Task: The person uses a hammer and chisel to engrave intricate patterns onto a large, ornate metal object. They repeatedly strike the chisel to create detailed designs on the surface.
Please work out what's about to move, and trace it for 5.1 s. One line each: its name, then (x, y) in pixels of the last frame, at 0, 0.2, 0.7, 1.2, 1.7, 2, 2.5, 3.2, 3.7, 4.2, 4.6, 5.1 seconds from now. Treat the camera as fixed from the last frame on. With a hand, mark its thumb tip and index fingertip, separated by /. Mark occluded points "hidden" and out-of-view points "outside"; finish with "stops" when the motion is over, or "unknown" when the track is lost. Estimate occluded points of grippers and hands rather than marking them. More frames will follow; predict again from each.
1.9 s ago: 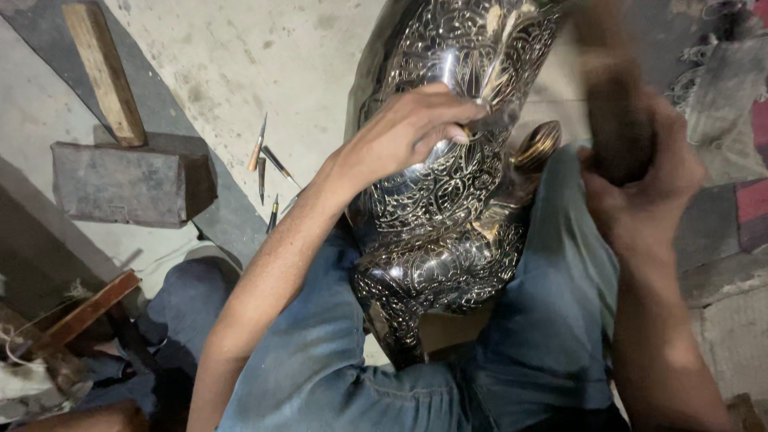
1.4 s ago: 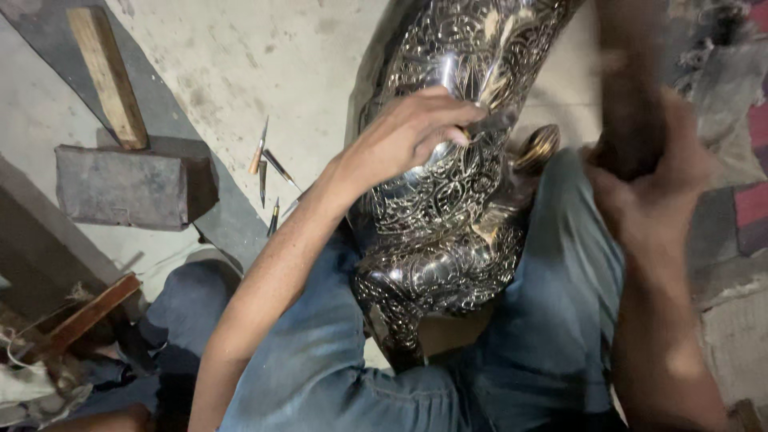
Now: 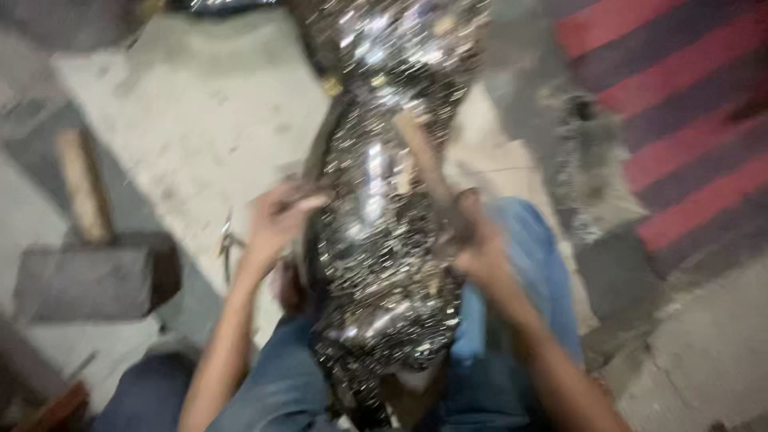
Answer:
wooden striking stick: (432, 178) (395, 218) (355, 231) (349, 221) (405, 210) (494, 193) (455, 183) (435, 175) (409, 200) (414, 164) (425, 168) (439, 159)
steel engraving chisel: hidden hidden hidden hidden hidden (331, 214) (370, 201) (366, 213) (365, 213) (364, 213) (370, 213) (373, 211)
left hand: (317, 205)/(321, 190) (193, 271)/(179, 270) (296, 245)/(289, 246) (207, 166)/(199, 162) (295, 276)/(292, 271) (352, 231)/(348, 227) (373, 221)/(364, 194) (361, 230)/(361, 211) (359, 229)/(360, 215) (361, 229)/(360, 211) (357, 230)/(364, 210) (360, 226)/(366, 205)
right hand: (446, 224)/(445, 201) (382, 272)/(397, 250) (358, 274)/(377, 239) (356, 265)/(375, 229) (391, 263)/(409, 238) (442, 252)/(467, 224) (483, 225)/(501, 205) (480, 218)/(474, 179) (470, 218)/(447, 171) (462, 214)/(441, 161) (480, 209)/(459, 162) (490, 217)/(448, 178)

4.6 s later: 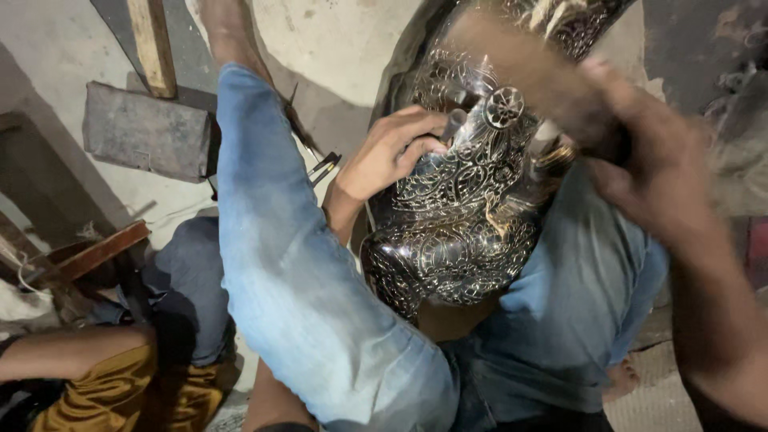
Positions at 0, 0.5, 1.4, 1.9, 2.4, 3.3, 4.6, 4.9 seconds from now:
wooden striking stick: (542, 84) (566, 76) (493, 88) (504, 91) (564, 68) (504, 59) (668, 166) (595, 133)
steel engraving chisel: (451, 127) (456, 125) (450, 124) (451, 123) (454, 123) (450, 118) (392, 169) (433, 93)
left hand: (432, 144)/(446, 122) (437, 141)/(450, 117) (437, 138)/(447, 121) (436, 137)/(447, 119) (443, 138)/(451, 114) (441, 134)/(446, 119) (404, 182)/(379, 159) (457, 104)/(446, 91)
right hand: (591, 154)/(596, 84) (600, 166)/(573, 103) (569, 131)/(567, 65) (569, 134)/(581, 74) (576, 134)/(559, 71) (563, 141)/(550, 59) (568, 214)/(603, 199) (542, 208)/(568, 199)

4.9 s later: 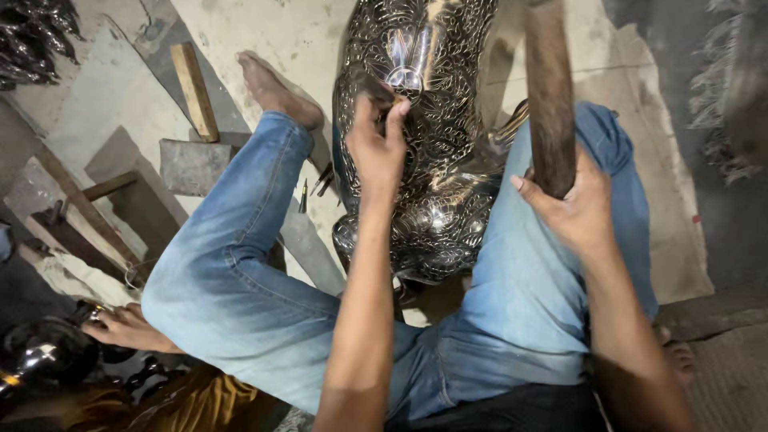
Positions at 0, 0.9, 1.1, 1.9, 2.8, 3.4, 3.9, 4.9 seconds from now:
wooden striking stick: (550, 96) (414, 71) (402, 74) (398, 69) (454, 62) (442, 58) (458, 54) (489, 77)
steel engraving chisel: (378, 94) (388, 96) (389, 102) (398, 102) (395, 101) (400, 99) (406, 100) (415, 91)
left hand: (401, 98)/(390, 89) (405, 104)/(395, 87) (406, 102)/(399, 90) (404, 101)/(403, 93) (405, 107)/(401, 92) (404, 107)/(401, 91) (402, 109)/(407, 97) (413, 112)/(416, 82)
right hand: (513, 181)/(541, 167) (518, 108)/(500, 69) (508, 102)/(473, 51) (498, 100)/(465, 51) (488, 99)/(486, 45) (504, 102)/(497, 55) (494, 97)/(495, 47) (492, 117)/(518, 95)

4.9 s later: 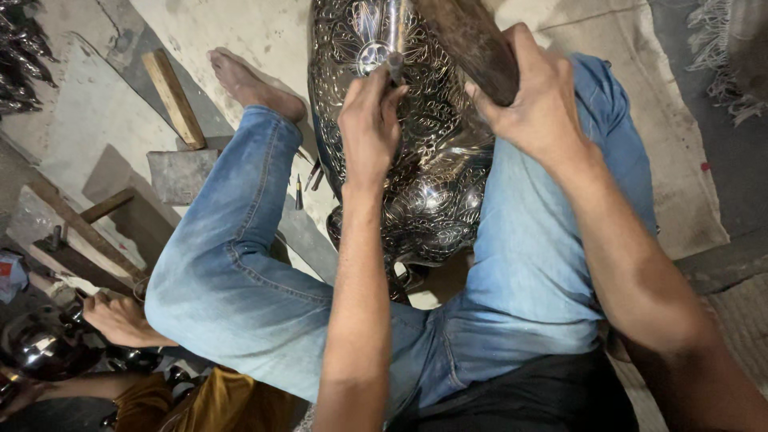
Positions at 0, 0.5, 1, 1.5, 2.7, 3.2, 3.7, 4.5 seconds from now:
wooden striking stick: (468, 42) (406, 55) (504, 36) (431, 42) (372, 52) (369, 75) (449, 47) (371, 52)
steel engraving chisel: (394, 68) (391, 84) (404, 74) (395, 79) (376, 96) (382, 99) (384, 90) (388, 95)
left hand: (394, 91)/(393, 58) (387, 91)/(400, 67) (385, 91)/(403, 64) (385, 92)/(403, 65) (383, 103)/(378, 94) (381, 103)/(383, 93) (386, 104)/(386, 88) (387, 106)/(391, 85)
right hand: (476, 85)/(501, 58) (483, 82)/(483, 37) (487, 69)/(491, 7) (489, 77)/(498, 43) (466, 85)/(439, 35) (479, 71)/(456, 42) (467, 79)/(464, 40) (461, 87)/(460, 38)

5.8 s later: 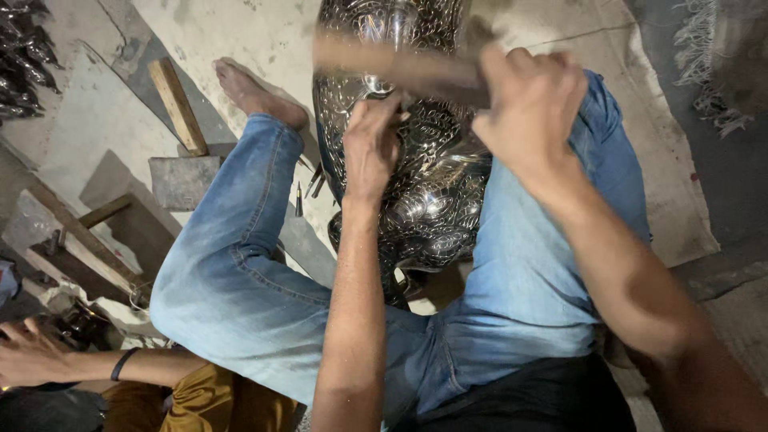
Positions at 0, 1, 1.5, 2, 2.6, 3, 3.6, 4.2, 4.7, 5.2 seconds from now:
wooden striking stick: (406, 70) (413, 68) (424, 58) (399, 80) (403, 89) (585, 27) (645, 75) (647, 54) (649, 59) outside
steel engraving chisel: (397, 102) (399, 103) (410, 100) (404, 109) (400, 117) (344, 116) (361, 105) (412, 168) (434, 185) (424, 151)
left hand: (388, 119)/(401, 92) (389, 118)/(403, 100) (389, 120)/(405, 94) (391, 122)/(407, 96) (396, 116)/(410, 101) (368, 117)/(369, 108) (370, 114)/(364, 105) (410, 171)/(412, 161) (425, 195)/(420, 175) (414, 148)/(409, 137)
right hand: (480, 101)/(490, 72) (479, 102)/(483, 75) (470, 100)/(487, 82) (480, 109)/(477, 68) (482, 110)/(485, 89) (598, 79)/(610, 50) (619, 97)/(659, 92) (617, 71)/(663, 65) (616, 78)/(659, 67) outside

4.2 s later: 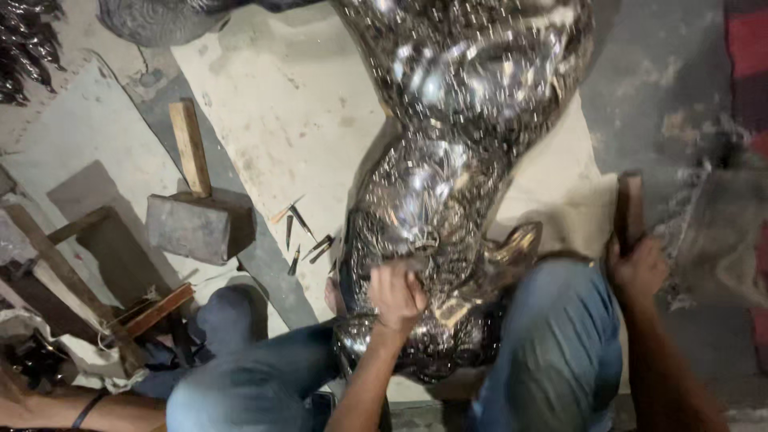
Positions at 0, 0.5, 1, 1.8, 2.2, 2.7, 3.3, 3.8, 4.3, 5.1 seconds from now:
wooden striking stick: (630, 216) (630, 220) (525, 48) (514, 57) (488, 43) (490, 47) (522, 33) (647, 55) (685, 104) (598, 151)
steel engraving chisel: (414, 265) (430, 282) (430, 257) (447, 260) (436, 261) (432, 264) (444, 258) (384, 219) (404, 220) (488, 213)
left hand: (412, 268)/(415, 258) (419, 287)/(420, 272) (420, 248)/(419, 244) (426, 264)/(431, 256) (418, 261)/(420, 255) (410, 266)/(412, 260) (418, 260)/(419, 252) (378, 237)/(382, 222) (425, 234)/(403, 208) (441, 226)/(468, 205)
right hand: (603, 221)/(640, 228) (602, 227)/(636, 228) (521, 101)/(569, 41) (531, 112)/(571, 39) (525, 102)/outside (528, 112)/(546, 20) (554, 100)/(589, 5) (630, 124)/(650, 80) (643, 174)/(658, 174) (577, 203)/(597, 167)

